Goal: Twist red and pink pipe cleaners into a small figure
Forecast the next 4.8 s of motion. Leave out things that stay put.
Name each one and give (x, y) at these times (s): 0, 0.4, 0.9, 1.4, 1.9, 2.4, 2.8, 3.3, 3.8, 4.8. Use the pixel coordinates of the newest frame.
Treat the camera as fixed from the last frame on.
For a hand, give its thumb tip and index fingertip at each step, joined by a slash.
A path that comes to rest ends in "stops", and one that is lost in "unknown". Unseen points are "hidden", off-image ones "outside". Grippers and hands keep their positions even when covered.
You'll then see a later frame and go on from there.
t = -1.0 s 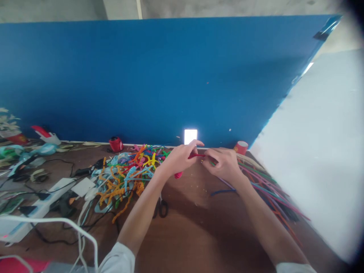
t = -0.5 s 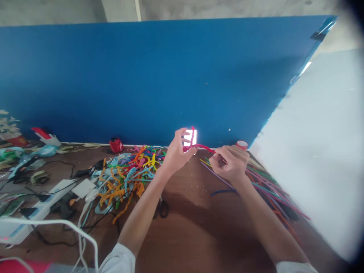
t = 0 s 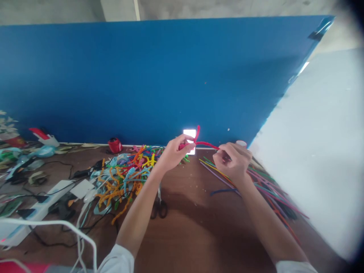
red and pink pipe cleaner figure: (188, 143) (183, 142) (186, 141) (194, 137) (192, 141) (190, 142) (192, 141) (200, 144) (201, 151) (188, 140)
left hand: (195, 144)/(195, 142) (191, 143)/(191, 143) (195, 145)/(190, 139) (194, 141)/(195, 141) (192, 137)/(198, 140) (188, 135)/(196, 141) (192, 138)/(195, 136) (198, 143)/(203, 140) (197, 145)/(198, 148) (184, 137)/(185, 137)
right hand: (221, 152)/(218, 155) (217, 144)/(211, 141) (201, 153)/(198, 151) (198, 156)/(195, 155) (198, 155)/(195, 154) (199, 156)/(196, 157) (198, 154)/(196, 156) (201, 149)/(202, 154) (200, 152)/(202, 154) (224, 159)/(223, 161)

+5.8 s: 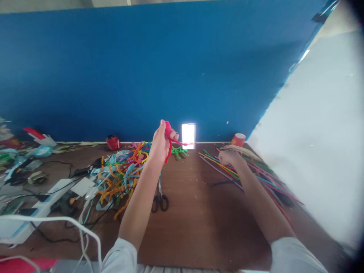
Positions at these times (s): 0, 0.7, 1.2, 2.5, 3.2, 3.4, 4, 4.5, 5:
red and pink pipe cleaner figure: (168, 132) (182, 138) (186, 138) (186, 137) (182, 134) (183, 132) (191, 134) (191, 131) (199, 141)
pink pipe cleaner: hidden (223, 147) (217, 145) (207, 166) (207, 164) (199, 140) (185, 134) (186, 134) (191, 135)
left hand: (165, 118)/(168, 131) (183, 129)/(185, 134) (187, 131)/(188, 136) (184, 130)/(188, 138) (182, 129)/(185, 133) (182, 129)/(187, 129) (193, 139)/(193, 134) (192, 132)/(193, 132) (193, 134)/(196, 145)
right hand: (216, 159)/(217, 154) (225, 126)/(225, 124) (234, 124)/(235, 121) (206, 137)/(204, 138) (195, 163)/(196, 166) (204, 145)/(203, 150) (204, 146)/(210, 156) (210, 143)/(211, 149) (208, 148)/(204, 149)

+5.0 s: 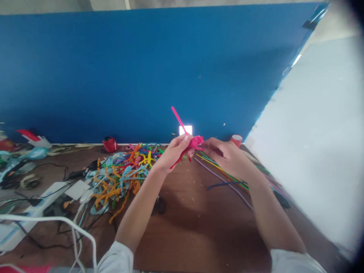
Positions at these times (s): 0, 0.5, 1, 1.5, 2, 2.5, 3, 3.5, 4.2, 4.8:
red and pink pipe cleaner figure: (196, 143) (190, 161) (188, 158) (193, 151) (198, 148) (197, 144) (197, 144) (196, 138) stops
pink pipe cleaner: (188, 136) (197, 151) (195, 152) (191, 162) (196, 163) (194, 159) (197, 158) (197, 156) (198, 148) (198, 144)
left hand: (190, 136)/(193, 147) (197, 153)/(189, 164) (195, 149)/(190, 162) (194, 143)/(195, 158) (203, 152)/(200, 158) (198, 145)/(195, 155) (199, 148)/(200, 149) (196, 143)/(196, 142) (191, 137)/(189, 141) (196, 141)/(195, 138)
right hand: (205, 150)/(201, 151) (207, 150)/(208, 125) (204, 150)/(200, 144) (206, 144)/(205, 148) (205, 144)/(204, 150) (201, 148)/(193, 144) (202, 145)/(192, 138) (201, 147)/(191, 143) (195, 151)/(197, 155) (199, 148)/(203, 156)

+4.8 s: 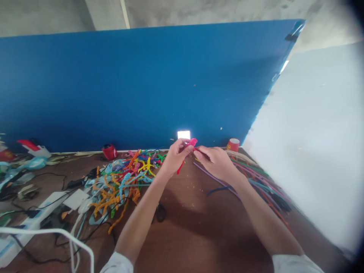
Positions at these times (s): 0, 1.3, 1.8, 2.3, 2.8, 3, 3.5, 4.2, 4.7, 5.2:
red and pink pipe cleaner figure: (192, 143) (189, 142) (188, 143) (189, 144) (189, 145) (191, 147) (189, 145) stops
pink pipe cleaner: (196, 149) (201, 159) (195, 150) (194, 149) (194, 150) (197, 154) (195, 150) (197, 153) (197, 151) (200, 156)
left hand: (194, 147)/(193, 143) (191, 144)/(191, 143) (192, 145)/(192, 144) (189, 142)/(191, 151) (191, 145)/(192, 151) (194, 148)/(194, 154) (193, 145)/(193, 150) (192, 146)/(190, 152) (187, 142)/(190, 146) (195, 148)/(192, 146)
right hand: (197, 153)/(201, 161) (198, 152)/(190, 150) (195, 153)/(192, 154) (196, 151)/(199, 157) (197, 152)/(204, 160) (196, 156)/(206, 165) (196, 151)/(199, 159) (199, 152)/(203, 159) stops

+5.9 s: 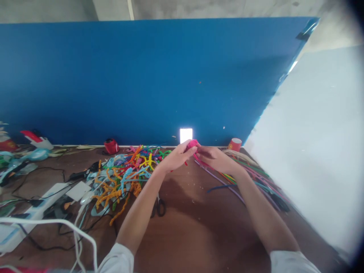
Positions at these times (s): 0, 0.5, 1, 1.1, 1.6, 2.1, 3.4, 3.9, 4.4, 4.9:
red and pink pipe cleaner figure: (193, 144) (191, 142) (192, 140) (193, 141) (195, 142) (194, 141) (187, 139) (180, 137) stops
pink pipe cleaner: (203, 162) (202, 162) (202, 160) (203, 160) (198, 160) (199, 151) (197, 150) (194, 143) stops
left hand: (198, 147)/(201, 147) (197, 145)/(198, 142) (196, 145)/(194, 138) (196, 145)/(195, 139) (197, 145)/(197, 140) (194, 143)/(194, 142) (187, 138)/(186, 142) (180, 134)/(179, 138) (181, 133)/(181, 137) (184, 135)/(182, 137)
right hand: (197, 155)/(194, 159) (194, 150)/(194, 157) (197, 148)/(200, 156) (196, 150)/(198, 158) (198, 147)/(197, 153) (200, 147)/(197, 146) (201, 148)/(195, 148) (199, 149)/(195, 157) (206, 140)/(200, 143) (202, 144)/(198, 147)

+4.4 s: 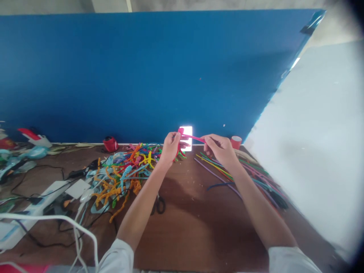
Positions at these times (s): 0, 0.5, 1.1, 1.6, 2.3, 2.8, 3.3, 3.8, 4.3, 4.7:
red and pink pipe cleaner figure: (180, 134) (182, 135) (180, 134) (180, 135) (178, 136) (180, 135) (178, 134) (176, 131) (191, 139) (194, 140)
pink pipe cleaner: (195, 139) (195, 140) (194, 139) (194, 138) (190, 145) (191, 147) (191, 147) (189, 144) (195, 145) (197, 146)
left hand: (181, 131)/(181, 135) (184, 133)/(182, 135) (182, 134)/(182, 134) (181, 133)/(183, 139) (177, 135)/(179, 141) (181, 131)/(179, 142) (179, 132)/(181, 139) (177, 128)/(181, 135) (192, 140)/(194, 143) (195, 142)/(197, 144)
right hand: (206, 138)/(200, 141) (202, 142)/(198, 145) (200, 144)/(197, 143) (201, 144)/(199, 144) (197, 151)/(195, 154) (197, 153)/(196, 158) (197, 153)/(197, 154) (197, 147)/(193, 147) (195, 147)/(194, 147) (195, 147)/(196, 149)

